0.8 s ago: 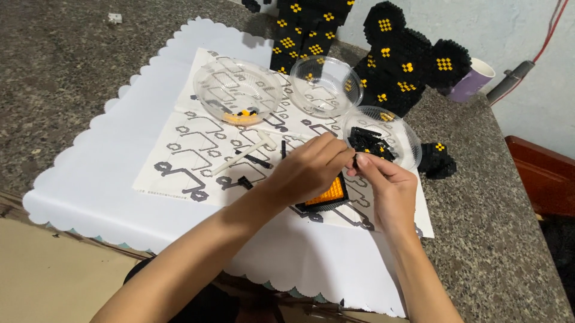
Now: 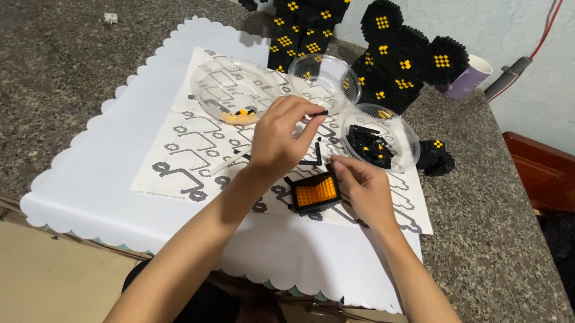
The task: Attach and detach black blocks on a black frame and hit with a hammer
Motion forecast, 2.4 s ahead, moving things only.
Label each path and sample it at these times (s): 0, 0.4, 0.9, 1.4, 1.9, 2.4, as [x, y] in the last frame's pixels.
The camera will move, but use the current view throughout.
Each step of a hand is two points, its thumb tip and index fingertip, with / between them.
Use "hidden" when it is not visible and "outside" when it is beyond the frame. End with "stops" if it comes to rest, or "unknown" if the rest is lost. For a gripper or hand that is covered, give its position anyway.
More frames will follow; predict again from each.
black and orange block frame: [315, 192] [315, 192] [339, 157] [352, 145] stops
thin black block strip: [318, 114] [326, 118] [348, 158] [351, 164] [350, 164] hidden
left hand: [321, 116]/[322, 113] [328, 125]/[331, 114] [351, 165]/[358, 156] [357, 170]/[364, 164] [358, 169]/[361, 165] [354, 165]/[353, 171]
right hand: [335, 165]/[332, 156] [326, 221]/[333, 152] [347, 183]/[358, 139] [347, 176]/[371, 128] [348, 176]/[375, 127] [345, 176]/[371, 129]

